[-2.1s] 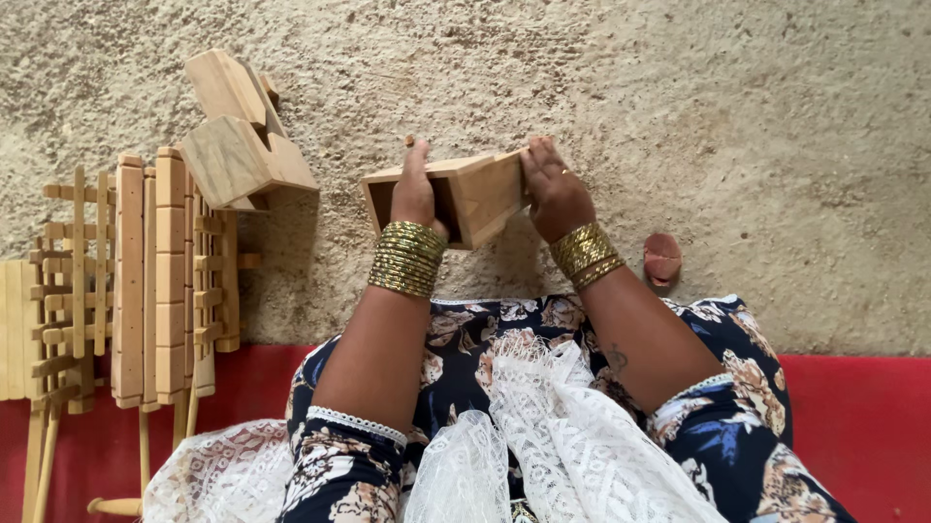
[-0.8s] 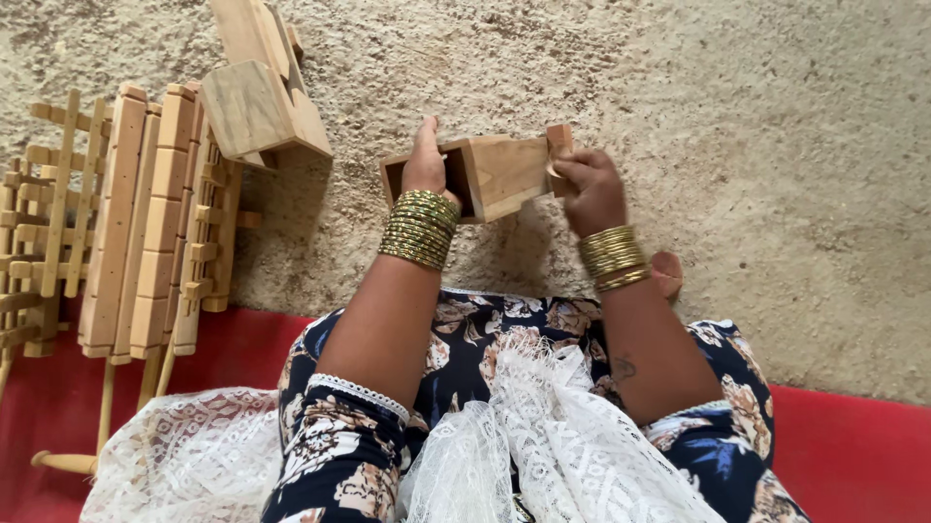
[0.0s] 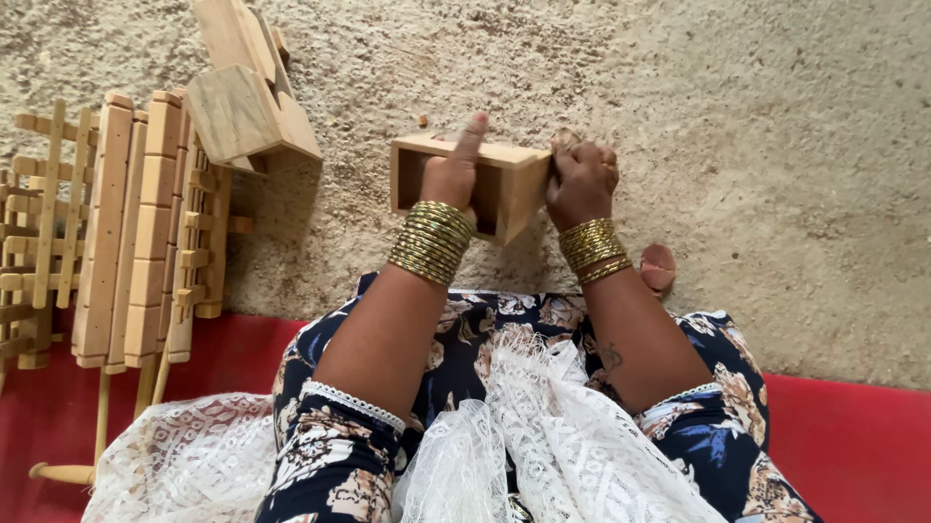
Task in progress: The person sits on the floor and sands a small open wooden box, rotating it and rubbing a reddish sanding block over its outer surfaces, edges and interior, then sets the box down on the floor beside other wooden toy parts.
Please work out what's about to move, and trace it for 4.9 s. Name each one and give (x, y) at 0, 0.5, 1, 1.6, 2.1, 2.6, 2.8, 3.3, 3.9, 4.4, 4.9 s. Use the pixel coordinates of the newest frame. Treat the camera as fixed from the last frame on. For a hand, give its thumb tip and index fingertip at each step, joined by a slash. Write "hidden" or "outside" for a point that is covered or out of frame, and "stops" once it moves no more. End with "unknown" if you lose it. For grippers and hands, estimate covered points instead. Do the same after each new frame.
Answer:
small piece of sandpaper: (561, 141) (555, 162) (549, 182) (554, 171) hidden hidden hidden hidden hidden hidden (527, 169)
left hand: (479, 117)/(479, 153) (512, 135)/(503, 163) (442, 108)/(455, 153) (471, 119)/(477, 140) (452, 114)/(454, 125) (471, 121)/(473, 137) (460, 118)/(463, 135) (483, 121)/(485, 128) (479, 118)/(472, 153) (486, 118)/(477, 150) (455, 121)/(455, 144)
right hand: (553, 164)/(556, 145) (566, 155)/(563, 143) (554, 181)/(555, 181) (555, 174)/(554, 174) (561, 163)/(559, 155) (563, 183)/(547, 156) (584, 189)/(559, 186) (563, 153)/(564, 141) (568, 167)/(575, 167) (565, 171)/(566, 165) (532, 185)/(518, 180)

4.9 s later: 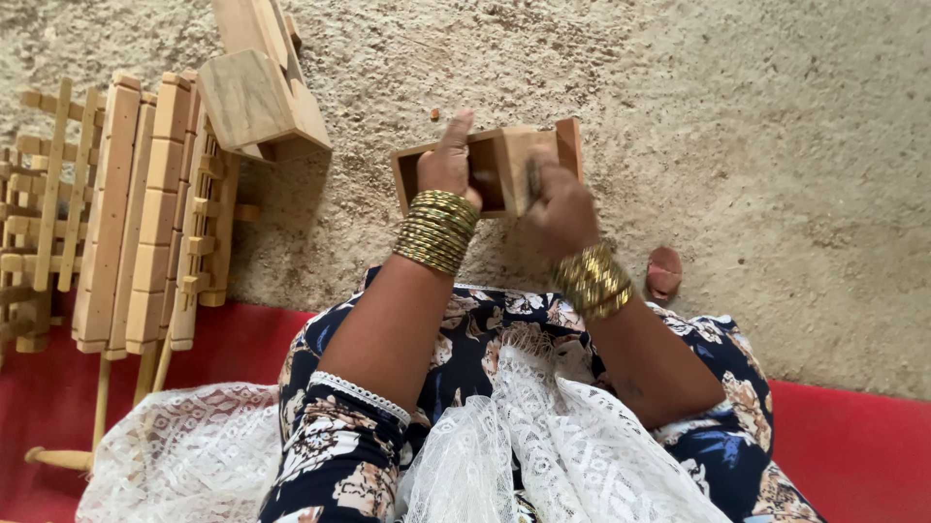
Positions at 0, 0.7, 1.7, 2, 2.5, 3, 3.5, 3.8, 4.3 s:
left hand: (465, 115)/(464, 139) (442, 113)/(454, 127) (440, 113)/(457, 136) (439, 115)/(455, 132) (446, 113)/(455, 146) (441, 123)/(458, 129) (451, 108)/(490, 112) (464, 110)/(490, 115) (438, 99)/(483, 133)
right hand: (540, 183)/(526, 178) (530, 189)/(530, 145) (527, 162)/(529, 120) (505, 179)/(516, 130) (522, 168)/(529, 127) (543, 155)/(539, 122) (525, 166)/(523, 133) (496, 205)/(492, 165) (523, 184)/(520, 145)

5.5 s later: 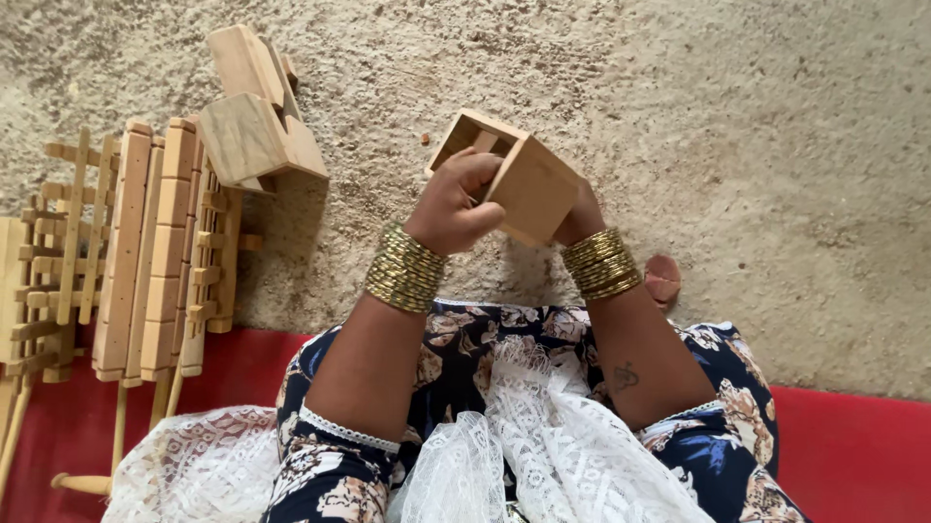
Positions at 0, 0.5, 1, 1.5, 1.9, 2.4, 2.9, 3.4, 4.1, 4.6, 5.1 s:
open wooden box (toy truck cab): (512, 177) (492, 169) (497, 172) (500, 179) (513, 187) (534, 194) (527, 201) (513, 199) (528, 203) (538, 188) (543, 178)
small piece of sandpaper: hidden hidden hidden hidden hidden (587, 135) (550, 145) (511, 185) hidden hidden hidden
left hand: (497, 203)/(506, 198) (444, 172)/(459, 132) (452, 121)/(456, 151) (479, 145)/(484, 149) (497, 164)/(497, 174) (517, 179)/(513, 187) (509, 173)/(505, 190) (503, 172)/(503, 186) (514, 168)/(514, 177) (533, 165)/(529, 169) (561, 201)/(546, 185)
right hand: (537, 164)/(521, 160) (529, 177)/(519, 153) (557, 161)/(537, 148) (520, 181)/(510, 137) (552, 159)/(544, 122) (599, 131)/(591, 102) (575, 153)/(584, 116) (526, 173)/(511, 144) (557, 172)/(534, 166) (578, 142)/(558, 123) (582, 132)/(560, 114)

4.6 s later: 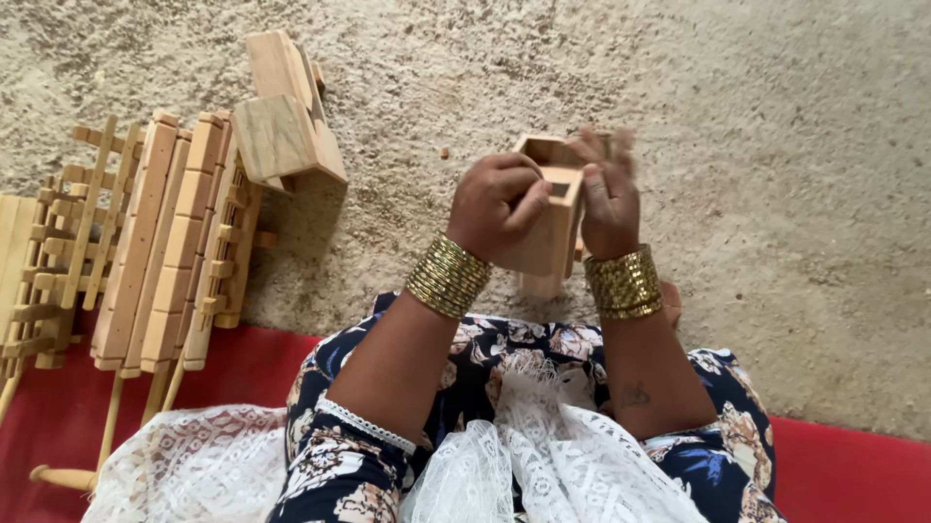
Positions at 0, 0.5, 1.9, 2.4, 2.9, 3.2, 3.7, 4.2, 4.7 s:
open wooden box (toy truck cab): (550, 208) (556, 199) (530, 178) (539, 183) (496, 165) (505, 171) (510, 171) (513, 171) (532, 191)
small piece of sandpaper: hidden hidden (551, 155) (573, 161) (525, 163) (559, 155) (566, 155) (568, 163) (598, 201)
left hand: (547, 185)/(543, 190) (572, 222)/(558, 205) (553, 214)/(542, 164) (555, 210)/(540, 156) (551, 177)/(513, 137) (559, 196)/(515, 152) (563, 193)/(510, 137) (564, 194)/(511, 135) (593, 224)/(575, 194)
right hand: (590, 168)/(571, 148) (590, 159)/(570, 140) (576, 182)/(565, 146) (596, 174)/(573, 168) (533, 193)/(530, 155) (557, 173)/(556, 149) (578, 170)/(574, 136) (581, 173)/(577, 142) (602, 228)/(603, 198)

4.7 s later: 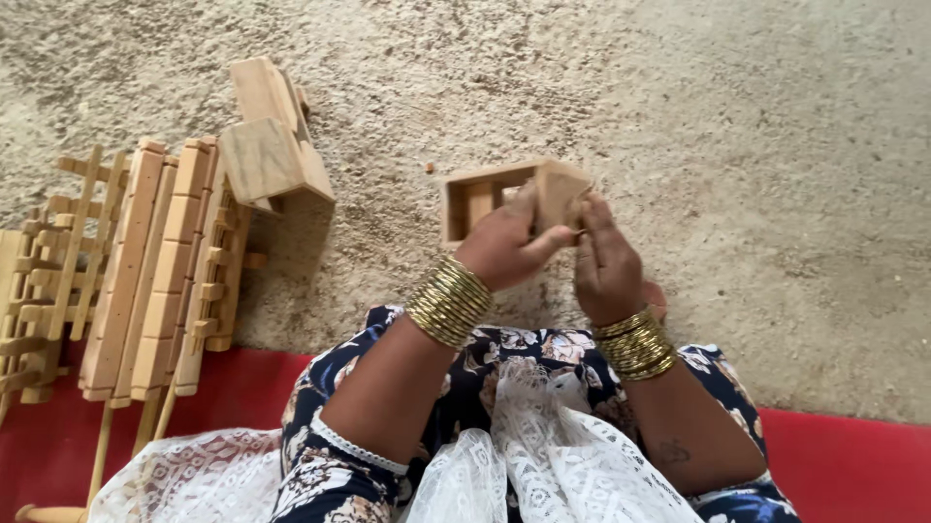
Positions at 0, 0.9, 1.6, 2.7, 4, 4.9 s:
open wooden box (toy truck cab): (516, 200) (519, 212) (475, 185) (460, 186) stops
small piece of sandpaper: (580, 208) (570, 196) (500, 208) (488, 216) (492, 233) (484, 232)
left hand: (577, 230)/(557, 202) (559, 224)/(556, 276) (453, 169)/(492, 159) (408, 155)/(456, 142) (402, 155)/(447, 138) (423, 156)/(467, 150)
right hand: (586, 233)/(585, 205) (578, 220)/(576, 196) (500, 257)/(494, 230) (488, 252)/(482, 237) (496, 249)/(491, 245) (493, 259)/(483, 242)

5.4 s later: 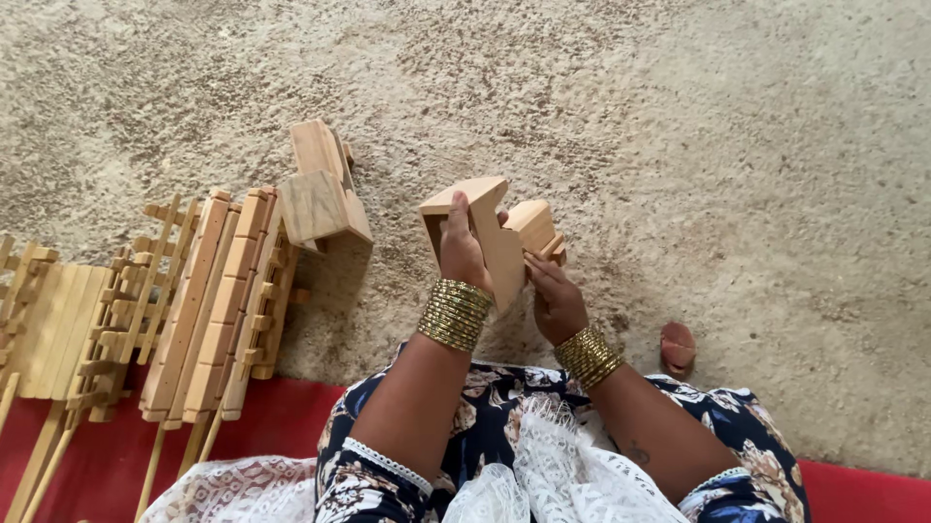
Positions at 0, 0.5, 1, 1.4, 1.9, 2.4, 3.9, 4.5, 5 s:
open wooden box (toy truck cab): (495, 240) (492, 240) (512, 240) (522, 250) (541, 251) (522, 228) (527, 226) (523, 226) (518, 224)
left hand: (458, 195)/(482, 194) (464, 194)/(472, 197) (529, 244)/(523, 219) (541, 249)/(533, 225) (555, 277)/(549, 269) (502, 239)/(515, 206) (533, 247)/(528, 211) (535, 241)/(518, 205) (562, 251)/(545, 260)
right hand: (536, 273)/(525, 257) (533, 283)/(517, 273) (576, 263)/(563, 254) (560, 267)/(560, 266) (560, 272)/(565, 265) (569, 267)/(564, 274) (547, 268)/(558, 271) (546, 264)/(549, 263) (571, 264)/(557, 251)

